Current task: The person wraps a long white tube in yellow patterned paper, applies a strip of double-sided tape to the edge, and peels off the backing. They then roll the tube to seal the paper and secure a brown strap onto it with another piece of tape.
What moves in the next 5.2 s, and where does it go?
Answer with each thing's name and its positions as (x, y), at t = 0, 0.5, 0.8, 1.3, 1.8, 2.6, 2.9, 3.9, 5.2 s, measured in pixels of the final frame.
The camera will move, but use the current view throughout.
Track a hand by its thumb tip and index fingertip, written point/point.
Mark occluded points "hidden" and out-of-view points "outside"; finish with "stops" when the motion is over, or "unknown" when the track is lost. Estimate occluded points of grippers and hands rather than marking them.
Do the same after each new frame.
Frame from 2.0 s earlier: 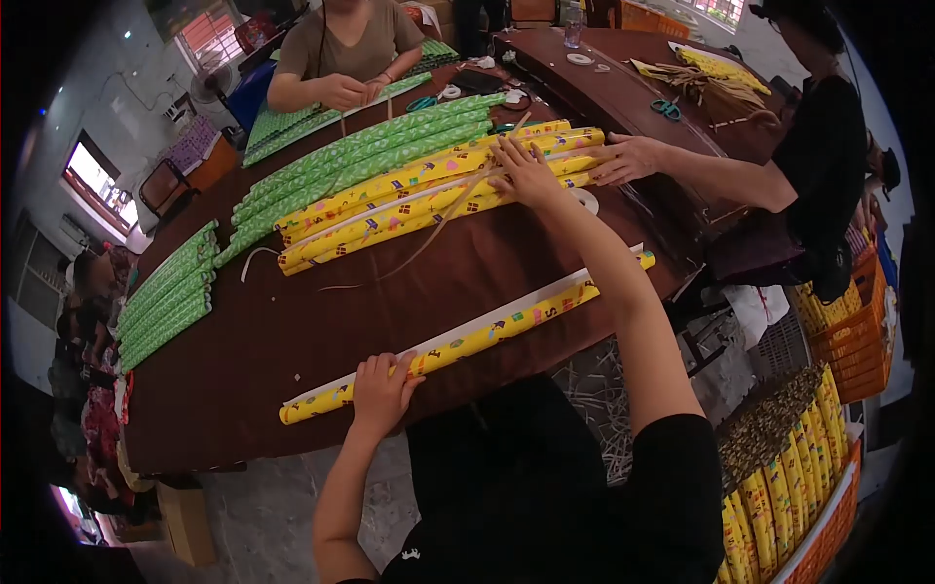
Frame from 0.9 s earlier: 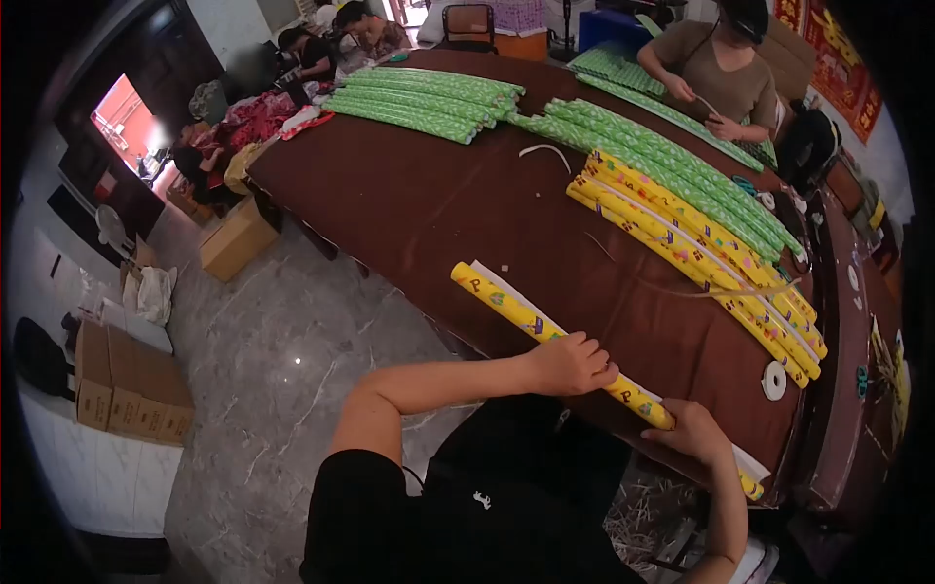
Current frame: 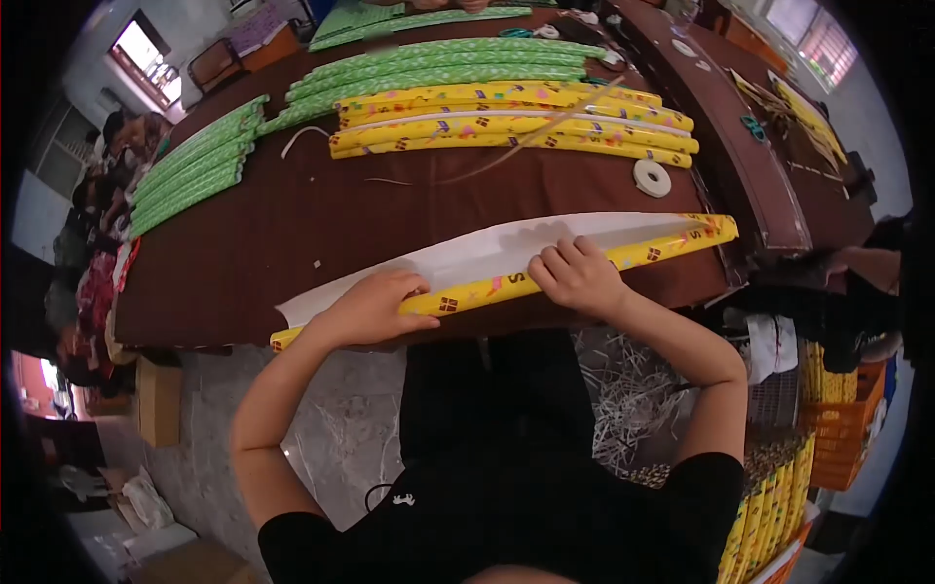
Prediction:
tube in yellow patterned paper: (504, 286) (531, 278) (503, 278) (470, 297) (456, 292) (473, 295) (476, 296) (499, 282) (549, 257)
left hand: (436, 325)/(423, 299) (441, 307)/(428, 289) (438, 306)/(429, 275) (431, 305)/(432, 289) (428, 301)/(423, 285) (448, 318)/(446, 282) (451, 314)/(448, 286) (455, 298)/(448, 269) (454, 282)/(451, 256)
right hand: (550, 270)/(548, 265) (544, 310)/(552, 260) (566, 301)/(573, 272) (564, 301)/(560, 277) (562, 296)/(554, 274) (555, 302)/(544, 273) (559, 302)/(547, 276) (552, 292)/(538, 266) (625, 183)/(635, 181)

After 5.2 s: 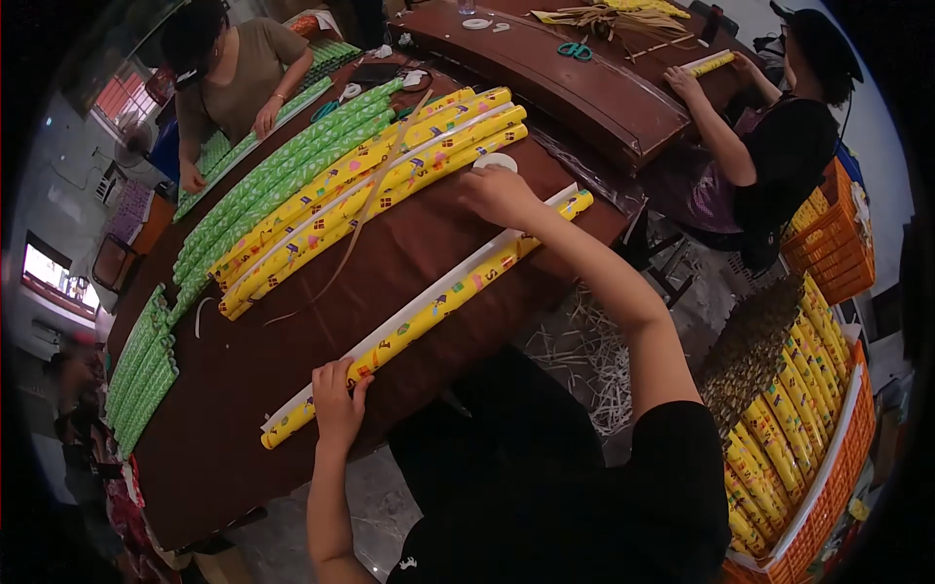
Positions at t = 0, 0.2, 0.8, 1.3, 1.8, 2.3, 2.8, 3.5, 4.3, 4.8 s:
tube in yellow patterned paper: (432, 308) (426, 314) (403, 332) (389, 338) (390, 337) (412, 333) (412, 343) (395, 357) (399, 364) (399, 364)
white double-sided tape roll: (495, 166) (495, 166) (495, 166) (495, 166) (495, 166) (495, 166) (492, 170) (284, 397) (283, 419) (276, 429)
left hand: (366, 378)/(349, 359) (367, 378)/(352, 362) (368, 379)/(352, 363) (376, 379)/(355, 365) (378, 379)/(356, 365) (366, 381)/(353, 365) (373, 391)/(356, 372) (369, 394)/(352, 375) (303, 438)/(277, 432) (264, 448)/(258, 436)
right hand: (459, 199)/(468, 190) (422, 286)/(419, 270) (345, 532)/(354, 531) (355, 536)/(370, 553) (356, 538)/(370, 560) (397, 495)/(393, 500) (513, 180)/(500, 172) (264, 365)/(276, 392) (272, 401)/(281, 420) (289, 429)/(285, 429)

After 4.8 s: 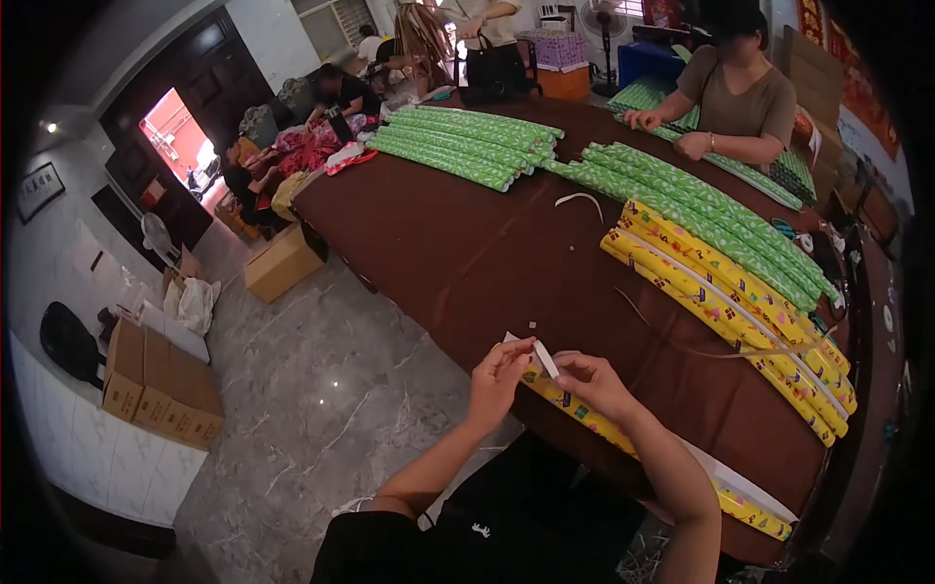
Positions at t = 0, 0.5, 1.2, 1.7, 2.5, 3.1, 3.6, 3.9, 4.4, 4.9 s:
white double-sided tape roll: (546, 361) (539, 375) (548, 377) (545, 382) (577, 338) (605, 315) (608, 327) (605, 333) stops
left hand: (523, 356)/(530, 343) (545, 386)/(537, 359) (543, 375)/(539, 356) (524, 370)/(523, 364) (507, 321)/(491, 298) (569, 327)/(568, 320) (613, 447)/(618, 425) stops
right hand: (555, 379)/(548, 369) (546, 399)/(541, 375) (552, 396)/(556, 384) (549, 404)/(551, 389) (586, 349)/(586, 328) (606, 334)/(610, 315) (589, 348)/(601, 328) (589, 351)/(600, 336) (626, 318)/(634, 298) (638, 322)/(645, 300)

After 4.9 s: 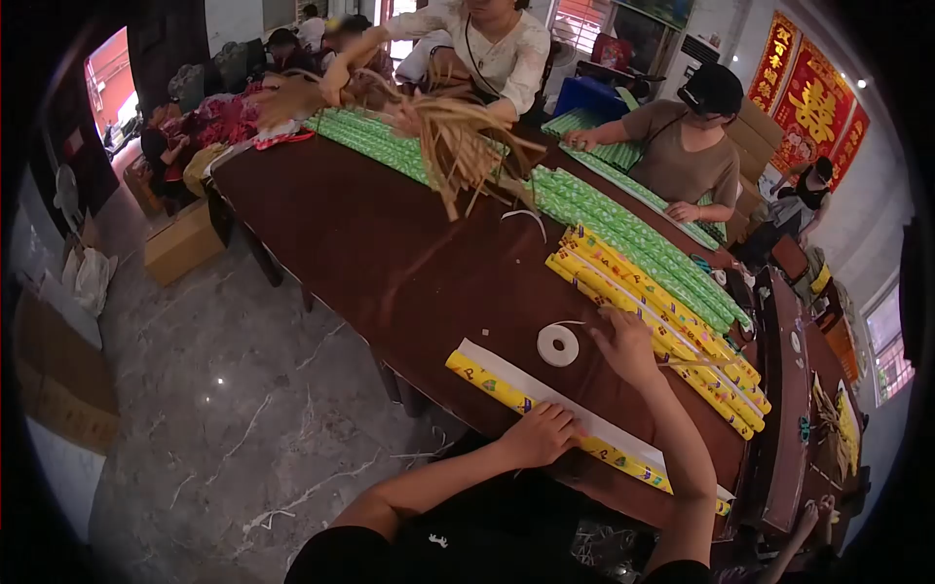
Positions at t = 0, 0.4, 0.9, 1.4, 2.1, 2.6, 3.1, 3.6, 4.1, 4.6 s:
tube in yellow patterned paper: (592, 442) (589, 443) (587, 443) (587, 443) (589, 441) (586, 443) (613, 453) (592, 453) (582, 449) (578, 450)
right hand: (596, 334)/(603, 315) (587, 350)/(580, 335) (688, 488)/(670, 479) (649, 472)/(660, 448) (528, 311)/(546, 279) (545, 293)/(545, 293) (604, 437)/(619, 424) (613, 474)/(628, 458) (619, 460)/(634, 445) (530, 356)/(552, 344)

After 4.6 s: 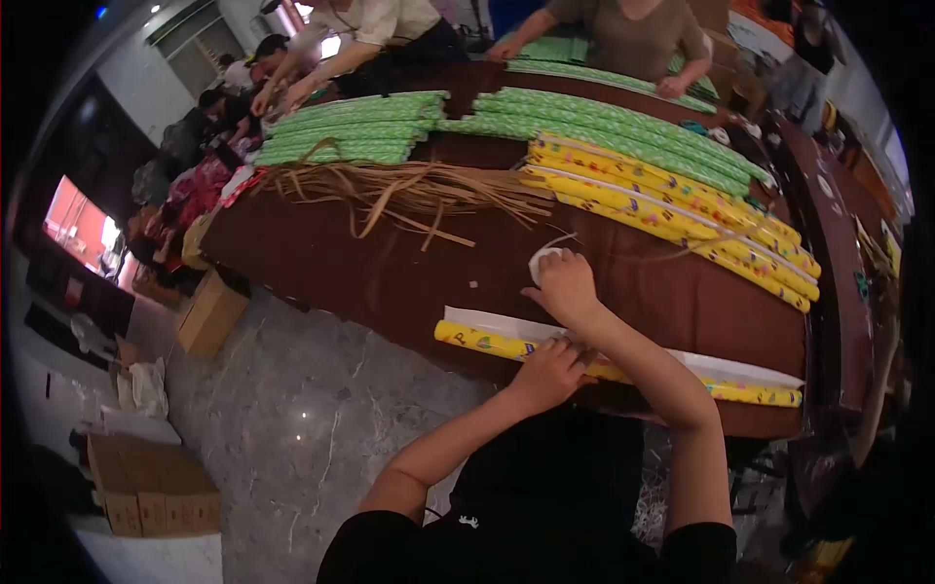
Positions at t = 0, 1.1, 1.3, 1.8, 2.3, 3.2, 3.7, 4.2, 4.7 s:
tube in yellow patterned paper: (619, 372) (634, 361) (634, 361) (618, 374) (610, 377) stops
white double-sided tape roll: (549, 266) (474, 271) (510, 304) (518, 314) (511, 315) (506, 319) (513, 295) (510, 298) (509, 308)
left hand: (590, 380)/(592, 352) (591, 382)/(595, 349) (591, 381)/(594, 348) (594, 382)/(592, 351) (492, 329)/(484, 315) (462, 286)/(456, 263) (480, 286)/(480, 281) (473, 282)/(470, 282) (451, 309)/(431, 276)
right hand: (525, 292)/(545, 271) (484, 247)/(470, 238) (523, 278)/(505, 274) (526, 278)/(510, 286) (519, 283)/(499, 292) (521, 295)/(502, 291) (547, 276)/(525, 265) (544, 277)/(522, 271) (538, 282)/(519, 271)

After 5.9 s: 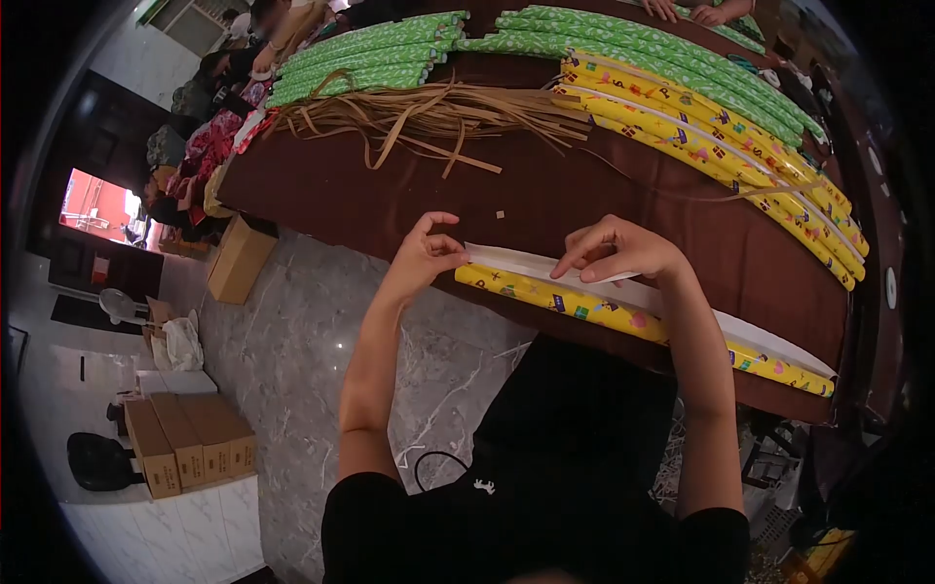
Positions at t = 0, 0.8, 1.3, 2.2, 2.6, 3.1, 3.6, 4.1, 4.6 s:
left hand: (465, 256)/(457, 221) (470, 246)/(459, 214) (469, 241)/(464, 206) (472, 240)/(462, 206) (474, 241)/(465, 205) (471, 243)/(469, 200) (542, 290)/(546, 270) (558, 296)/(558, 273) (560, 296)/(557, 271)
right hand: (579, 283)/(557, 277) (572, 283)/(560, 275) (577, 276)/(571, 272) (572, 267)/(580, 270) (571, 269)/(578, 271) (571, 271)/(574, 269) (573, 275)/(575, 270) (575, 283)/(577, 252) (708, 290)/(720, 266)

